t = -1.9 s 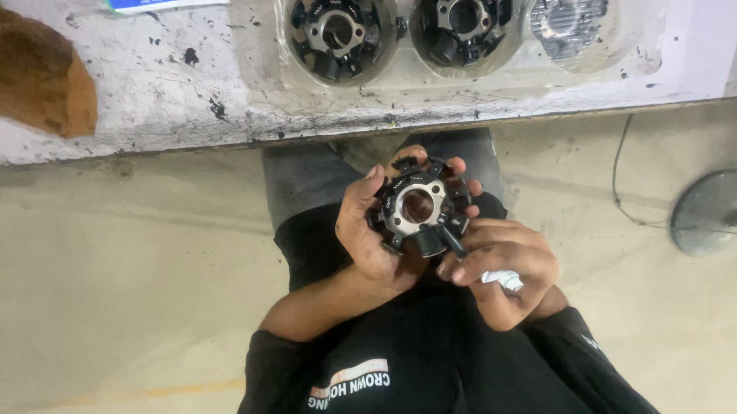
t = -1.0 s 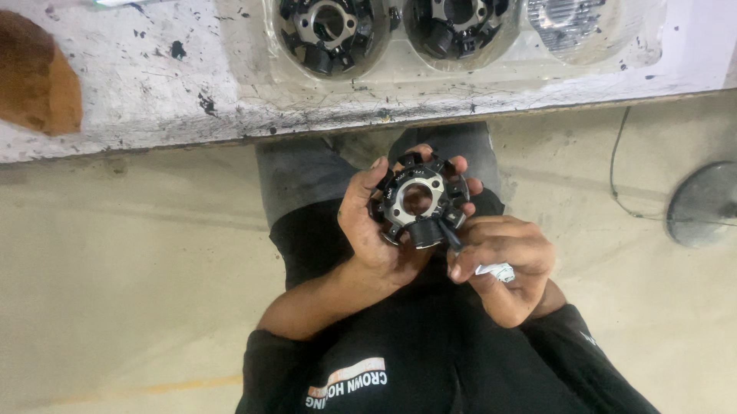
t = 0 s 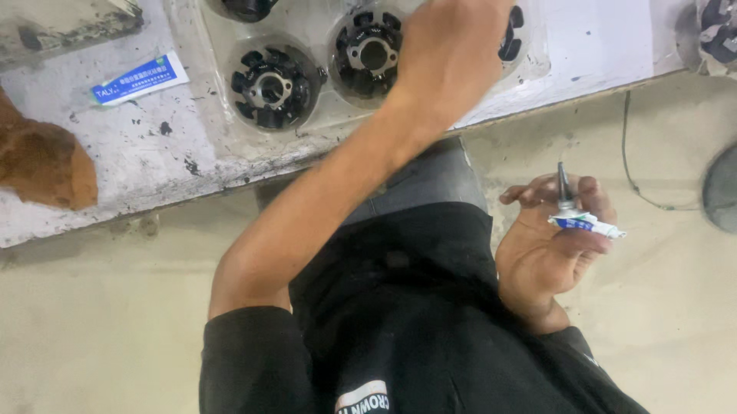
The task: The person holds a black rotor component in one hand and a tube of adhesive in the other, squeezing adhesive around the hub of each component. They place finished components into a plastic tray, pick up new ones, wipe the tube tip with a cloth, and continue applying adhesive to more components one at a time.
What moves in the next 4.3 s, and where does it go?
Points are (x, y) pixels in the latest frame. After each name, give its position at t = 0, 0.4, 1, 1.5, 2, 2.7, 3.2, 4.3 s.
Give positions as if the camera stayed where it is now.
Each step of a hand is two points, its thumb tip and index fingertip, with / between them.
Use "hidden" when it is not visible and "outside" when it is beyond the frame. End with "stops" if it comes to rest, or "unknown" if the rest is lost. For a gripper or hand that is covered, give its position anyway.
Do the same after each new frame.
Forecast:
black rotor with metal hub: (504, 32) (472, 30) stops
flattened, crumpled adhesive tube: (580, 223) (521, 177) (470, 197) (418, 192) (388, 204) (565, 178) (586, 191) (421, 267)
black rotor with metal hub: hidden hidden hidden hidden hidden hidden outside (316, 217)
left hand: (485, 22)/outside (487, 183)/(486, 148) (451, 208)/(438, 194) (403, 193)/(392, 184) (374, 194)/(371, 190) (433, 17)/outside outside (289, 250)/(340, 189)
right hand: (600, 241)/(584, 189) (510, 181)/(533, 169) (480, 211)/(480, 192) (425, 193)/(439, 181) (389, 202)/(402, 193) (555, 180)/(577, 175) (572, 183)/(580, 181) (409, 262)/(399, 263)

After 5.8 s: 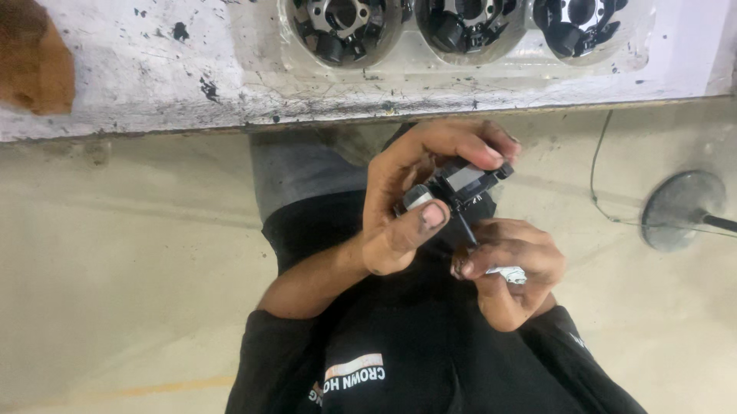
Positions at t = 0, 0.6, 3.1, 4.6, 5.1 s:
flattened, crumpled adhesive tube: (500, 271) (529, 269) (602, 199) hidden hidden
black rotor with metal hub: (454, 189) (441, 185) hidden hidden outside
left hand: (433, 214)/(480, 162) (393, 146)/(453, 146) unknown
right hand: (487, 262)/(471, 268) (497, 254)/(488, 255) (624, 218)/(585, 183) (207, 86)/(160, 45) outside

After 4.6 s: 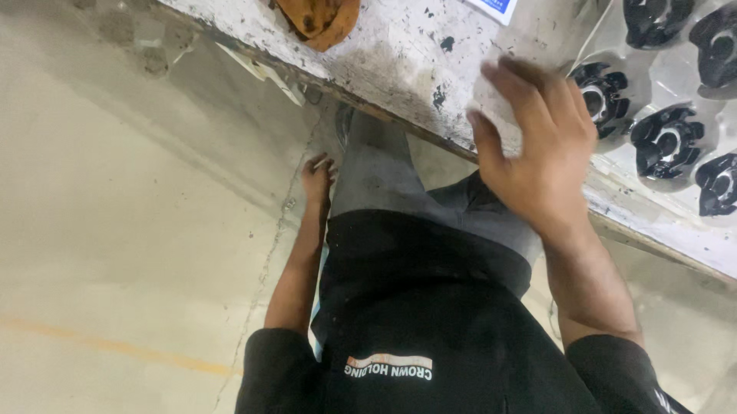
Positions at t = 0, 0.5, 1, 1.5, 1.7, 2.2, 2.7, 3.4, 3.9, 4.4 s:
full blue and white adhesive tube: (493, 7) outside (695, 247) (734, 292) (702, 283) (614, 291) (612, 295) (612, 291) (612, 290) (633, 302)
black rotor with metal hub: hidden hidden outside outside outside (726, 241) (671, 249) (621, 232) (606, 218) (576, 208)
left hand: (327, 153)/(327, 143) (333, 151)/(332, 141) (588, 89)/(617, 77) unknown
right hand: (486, 122)/(500, 86) (463, 21)/outside (684, 260)/(723, 243) (736, 318)/(731, 294) (703, 303)/(718, 295) (640, 309)/(664, 315) (650, 310)/(651, 328) (650, 305)/(648, 327) (653, 299)/(650, 326) (663, 311)/(674, 332)

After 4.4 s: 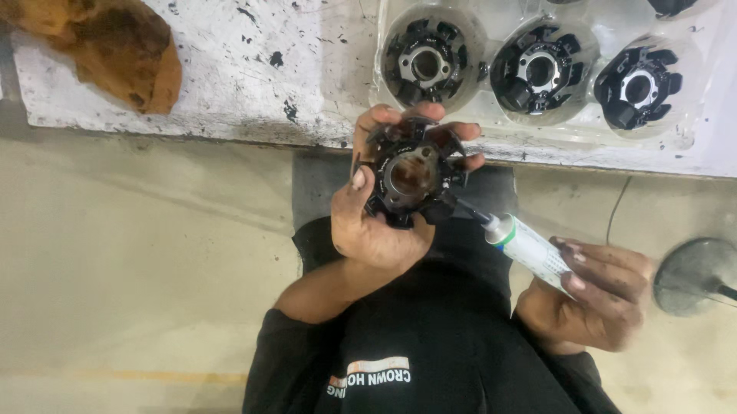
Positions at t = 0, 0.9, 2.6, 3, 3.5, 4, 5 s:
full blue and white adhesive tube: (531, 250) (510, 243) (638, 193) (575, 213) (521, 246) (521, 259) (522, 251)
black rotor with metal hub: (410, 174) (411, 177) outside stops
black rotor with metal hub: hidden hidden hidden (445, 107) (441, 182) (447, 197) (445, 177)
left hand: (362, 176)/(398, 131) (362, 157)/(410, 132) unknown
right hand: (558, 253)/(575, 275) (538, 264)/(550, 271) (648, 216)/(655, 205) (585, 218)/(616, 230) (566, 259)/(565, 273) (547, 276)/(564, 294) (549, 268)/(562, 285)

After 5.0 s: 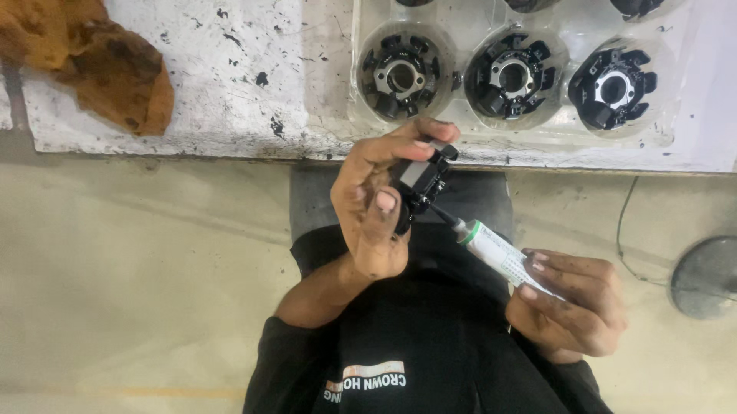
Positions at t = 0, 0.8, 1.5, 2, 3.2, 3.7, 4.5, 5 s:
full blue and white adhesive tube: (500, 254) (510, 255) (518, 246) (505, 233) (549, 208) (543, 191) (525, 226) (498, 264)
black rotor with metal hub: (421, 184) (415, 184) (401, 179) (381, 178) hidden outside stops
black rotor with metal hub: hidden hidden hidden hidden hidden hidden (392, 110) (411, 211)
left hand: (384, 193)/(419, 155) (364, 170)/(406, 144) (349, 158)/(404, 137) (331, 158)/(387, 133) unknown
right hand: (528, 270)/(540, 287) (524, 277)/(542, 291) (540, 258)/(561, 267) (521, 239)/(528, 221) (560, 218)/(572, 208) (555, 203)/(568, 190) (539, 236)/(573, 243) (529, 274)/(535, 289)

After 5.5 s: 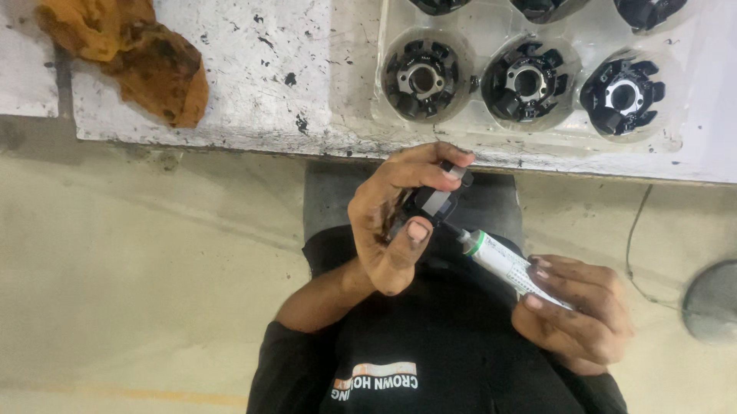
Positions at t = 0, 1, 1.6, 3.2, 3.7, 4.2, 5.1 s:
full blue and white adhesive tube: (507, 265) (522, 262) (522, 266) (538, 162) (543, 174) (557, 209) (517, 252)
black rotor with metal hub: (430, 201) (421, 185) (426, 191) hidden hidden outside hidden
black rotor with metal hub: hidden hidden hidden outside outside outside (474, 176)
left hand: (421, 224)/(444, 183) (372, 178)/(416, 149) (375, 170)/(422, 147) unknown
right hand: (518, 284)/(540, 295) (536, 275)/(553, 293) (535, 280)/(555, 294) (544, 172)/(571, 178) (556, 184)/(581, 189) (571, 222)/(593, 230) (532, 260)/(561, 279)

